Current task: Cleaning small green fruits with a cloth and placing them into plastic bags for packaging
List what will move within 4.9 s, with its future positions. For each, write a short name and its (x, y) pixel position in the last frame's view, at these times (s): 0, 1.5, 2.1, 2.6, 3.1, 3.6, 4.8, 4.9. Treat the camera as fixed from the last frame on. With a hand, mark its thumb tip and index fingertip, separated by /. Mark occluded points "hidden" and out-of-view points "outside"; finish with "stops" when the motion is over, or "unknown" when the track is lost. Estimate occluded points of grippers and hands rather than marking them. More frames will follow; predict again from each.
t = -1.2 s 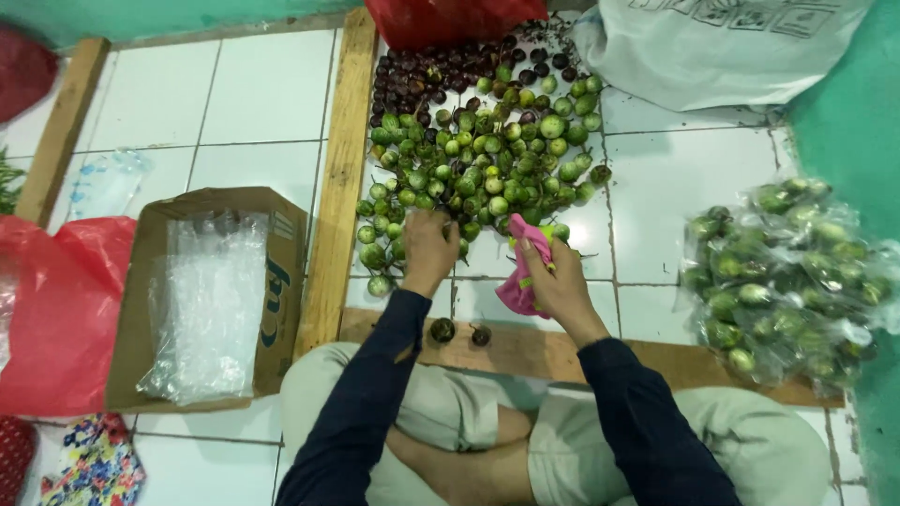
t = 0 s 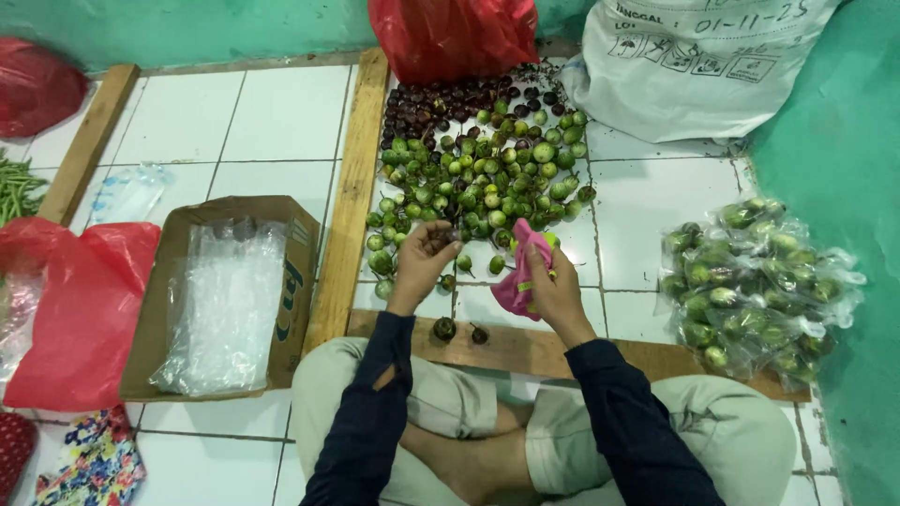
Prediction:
pink and yellow cloth: (523, 270) (496, 284) (498, 283) (501, 283) (504, 285) (496, 261) (502, 281) (501, 282)
small dark round fruit: (437, 242) (474, 276) (479, 273) (486, 274) (493, 275) hidden (491, 277) (491, 277)
left hand: (461, 246)/(451, 227) (500, 284)/(492, 263) (493, 279)/(490, 259) (495, 279)/(494, 261) (498, 282)/(494, 265) (479, 271)/(482, 268) (496, 287)/(489, 259) (499, 285)/(492, 261)
right hand: (530, 246)/(526, 266) (489, 270)/(488, 266) (493, 262)/(490, 267) (501, 256)/(495, 275) (505, 258)/(502, 271) (484, 269)/(496, 246) (502, 261)/(496, 265) (501, 262)/(500, 264)

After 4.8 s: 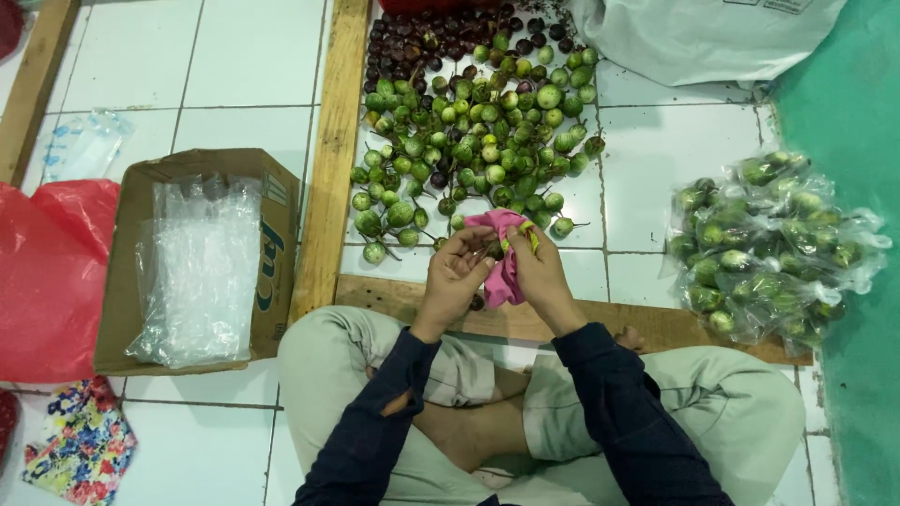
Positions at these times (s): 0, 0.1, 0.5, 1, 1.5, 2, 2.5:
pink and yellow cloth: (502, 253) (501, 253) (502, 253) (484, 254) (489, 254) (493, 257) (494, 262)
left hand: (495, 259)/(487, 228) (498, 256)/(492, 230) (489, 247)/(488, 230) (471, 235)/(479, 249) (480, 245)/(478, 228) (479, 246)/(481, 229) (490, 250)/(488, 229)
right hand: (503, 230)/(496, 234) (502, 231)/(500, 232) (504, 227)/(500, 230) (485, 250)/(487, 242) (490, 231)/(489, 229) (483, 244)/(497, 245) (497, 231)/(496, 240)

